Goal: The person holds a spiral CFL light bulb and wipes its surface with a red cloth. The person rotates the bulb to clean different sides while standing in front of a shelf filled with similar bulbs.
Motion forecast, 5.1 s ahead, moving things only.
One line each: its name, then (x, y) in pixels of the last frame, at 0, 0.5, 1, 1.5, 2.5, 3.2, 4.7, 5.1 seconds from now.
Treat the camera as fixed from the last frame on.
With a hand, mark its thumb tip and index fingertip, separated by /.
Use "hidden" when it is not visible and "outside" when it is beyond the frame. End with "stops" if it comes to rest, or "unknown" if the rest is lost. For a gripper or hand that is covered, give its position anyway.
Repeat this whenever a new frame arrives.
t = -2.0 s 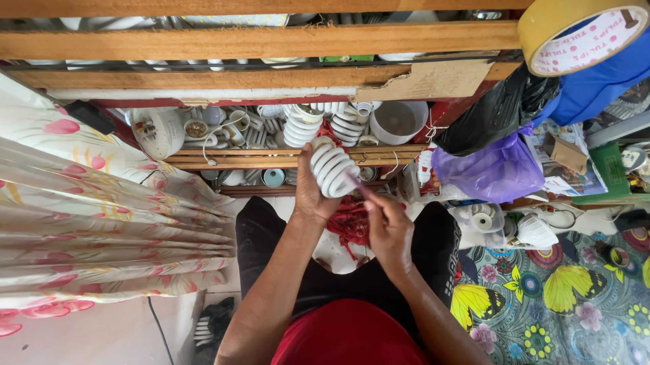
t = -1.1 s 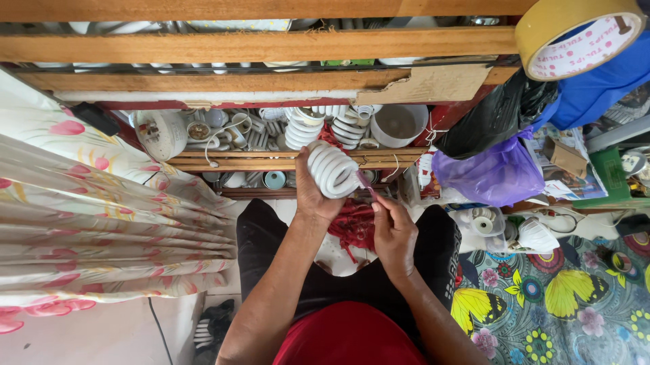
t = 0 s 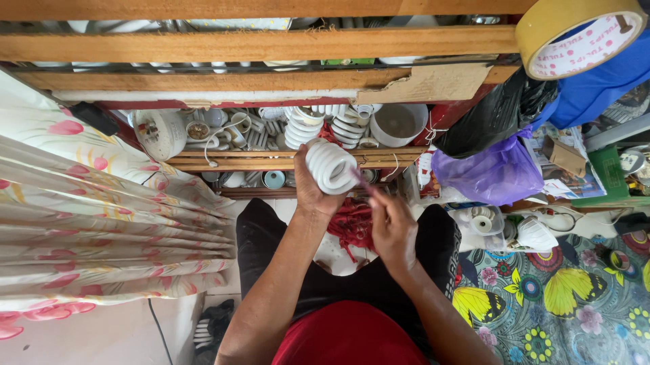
white spiral CFL bulb: (330, 166) (331, 166) (331, 165) (334, 166) (345, 178) (345, 160) (350, 175) (347, 181)
pink toothbrush: (368, 188) (362, 197) (363, 197) (352, 204) (365, 199) hidden hidden (352, 213)
left hand: (306, 143)/(324, 149) (313, 138)/(329, 142) (317, 138)/(331, 138) (306, 135)/(324, 146) (326, 143)/(345, 162) (333, 137)/(344, 143) (337, 146)/(346, 155) (335, 151)/(345, 156)
right hand: (372, 200)/(374, 189) (375, 203)/(370, 196) (375, 206)/(372, 201) (359, 215)/(361, 207) (357, 209)/(360, 205) (363, 187)/(364, 184) (364, 205)/(368, 202) (350, 218)/(353, 215)

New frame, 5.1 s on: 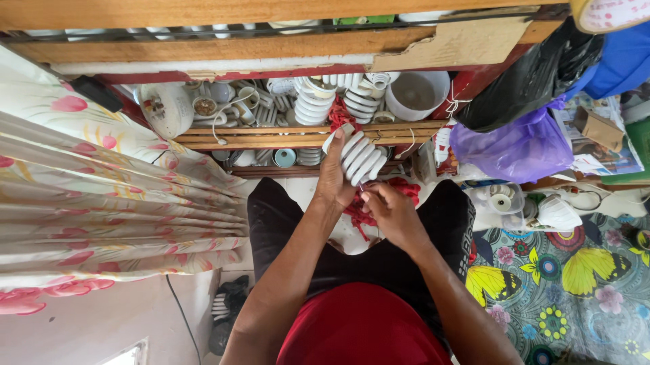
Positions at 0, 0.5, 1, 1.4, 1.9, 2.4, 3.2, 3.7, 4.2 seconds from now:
pink toothbrush: (363, 190) (366, 189) (379, 182) hidden hidden hidden hidden hidden (401, 185)
left hand: (344, 123)/(355, 129) (344, 132)/(351, 129) (323, 126)/(349, 131) (327, 124)/(356, 129) (332, 129)/(361, 134) (338, 122)/(360, 125) (342, 124)/(361, 135) (337, 126)/(350, 138) (336, 128)/(339, 138)
right hand: (361, 195)/(364, 191) (366, 194)/(371, 190) (385, 194)/(388, 190) (370, 180)/(374, 178) (378, 184)/(380, 185) (369, 185)/(372, 185) (380, 183)/(383, 180) (365, 198)/(365, 195) (398, 208)/(399, 202)

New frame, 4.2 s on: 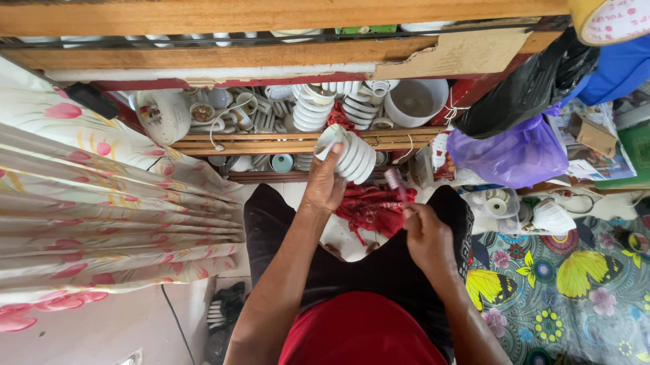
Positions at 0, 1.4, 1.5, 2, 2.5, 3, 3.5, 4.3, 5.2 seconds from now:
white spiral CFL bulb: (348, 155) (357, 160) (362, 165) (355, 163) (348, 165) (349, 163) (350, 162) (349, 162) (350, 169)
pink toothbrush: (400, 191) (386, 168) (387, 170) (381, 157) (364, 171) (361, 167) (360, 172) (362, 176) (380, 172)
left hand: (336, 135)/(339, 145) (378, 169)/(354, 132) (380, 176)/(357, 137) (363, 163)/(348, 136) (349, 145)/(348, 137) (346, 135)/(343, 156) (344, 131)/(349, 149) (345, 139)/(354, 145) (352, 145)/(351, 158)
right hand: (398, 214)/(398, 207) (389, 186)/(386, 162) (390, 189)/(389, 165) (386, 170)/(382, 148) (376, 187)/(368, 166) (372, 181)/(366, 164) (380, 189)/(369, 174) (374, 192)/(366, 179) (392, 166)/(385, 165)

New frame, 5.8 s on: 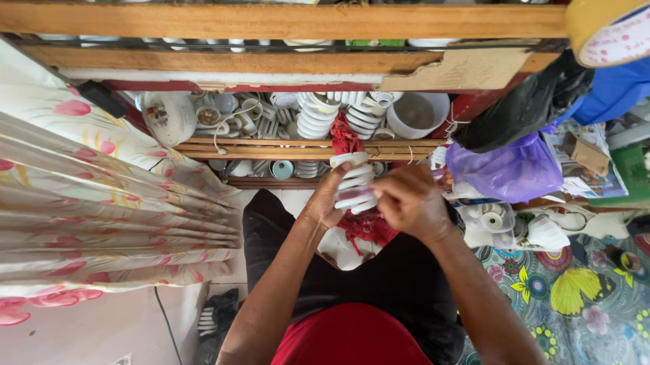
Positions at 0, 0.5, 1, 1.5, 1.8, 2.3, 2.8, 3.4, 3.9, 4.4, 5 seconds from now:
white spiral CFL bulb: (353, 182) (355, 188) (348, 189) (345, 196) (345, 193) (346, 194) (350, 190) (354, 186) stops
pink toothbrush: (368, 192) (380, 190) (378, 187) (374, 190) (364, 190) (376, 180) (377, 179) (379, 177) (383, 169) (373, 176) (383, 174)
left hand: (354, 160)/(362, 165) (351, 162)/(362, 168) (347, 166)/(361, 171) (347, 166)/(337, 186) (345, 166)/(334, 187) (347, 169)/(334, 192) (351, 164)/(338, 187) (355, 162)/(351, 177) (352, 162)/(351, 177) (359, 161)/(351, 180) (357, 164)/(357, 178)
right hand: (387, 186)/(381, 188) (389, 184)/(384, 183) (390, 187)/(382, 183) (381, 192)/(376, 189) (380, 191)/(375, 186) (388, 188)/(380, 185) (388, 186)/(379, 182) (394, 180)/(385, 177) (395, 176)/(388, 172) (384, 182)/(377, 179) (395, 181)/(388, 175)

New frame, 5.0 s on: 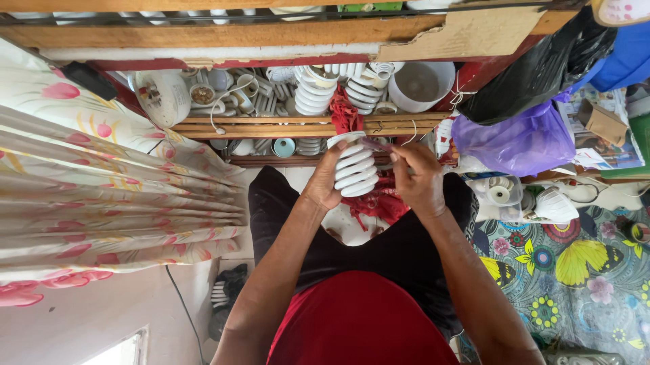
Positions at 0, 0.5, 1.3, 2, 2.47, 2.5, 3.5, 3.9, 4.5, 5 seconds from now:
pink toothbrush: (384, 148) (387, 153) (369, 171) (390, 156) (389, 154) (390, 151) (384, 157) (368, 175) stops
left hand: (354, 139)/(356, 153) (352, 136)/(343, 158) (359, 130)/(367, 143) (349, 130)/(356, 141) (351, 132)/(360, 140) (349, 132)/(358, 141) (354, 127)/(355, 145) (352, 134)/(357, 142) (351, 132)/(356, 139) (347, 132)/(351, 140)
right hand: (396, 155)/(388, 149) (394, 162)/(388, 157) (391, 170)/(383, 165) (399, 161)/(393, 157) (398, 163)/(389, 159) (403, 161)/(394, 158) (391, 168)/(383, 164) (385, 174)/(377, 172) stops

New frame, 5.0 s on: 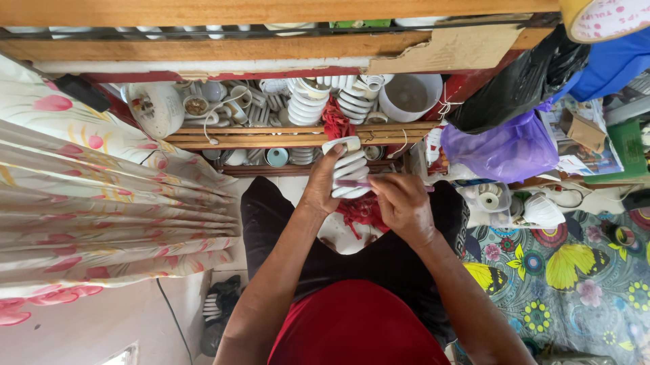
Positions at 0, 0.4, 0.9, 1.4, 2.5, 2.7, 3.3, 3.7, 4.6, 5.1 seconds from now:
pink toothbrush: (366, 185) (382, 166) (360, 188) (362, 190) (361, 187) (369, 176) (371, 174) (380, 163) (363, 180) (367, 173)
left hand: (341, 142)/(345, 149) (336, 134)/(349, 145) (342, 145)/(348, 148) (345, 141)/(352, 146) (339, 134)/(355, 140) (338, 133)/(355, 139) (348, 137)/(348, 145) (345, 141)/(353, 148) (352, 139)/(354, 151) (350, 144)/(345, 161)
right hand: (382, 184)/(374, 180) (393, 172)/(388, 167) (375, 187)/(367, 182) (384, 188)/(375, 184) (377, 187)/(368, 182) (390, 178)/(382, 173) (386, 181)/(380, 174) (387, 169)/(384, 163) (378, 183)/(371, 178) (389, 177)/(381, 175)

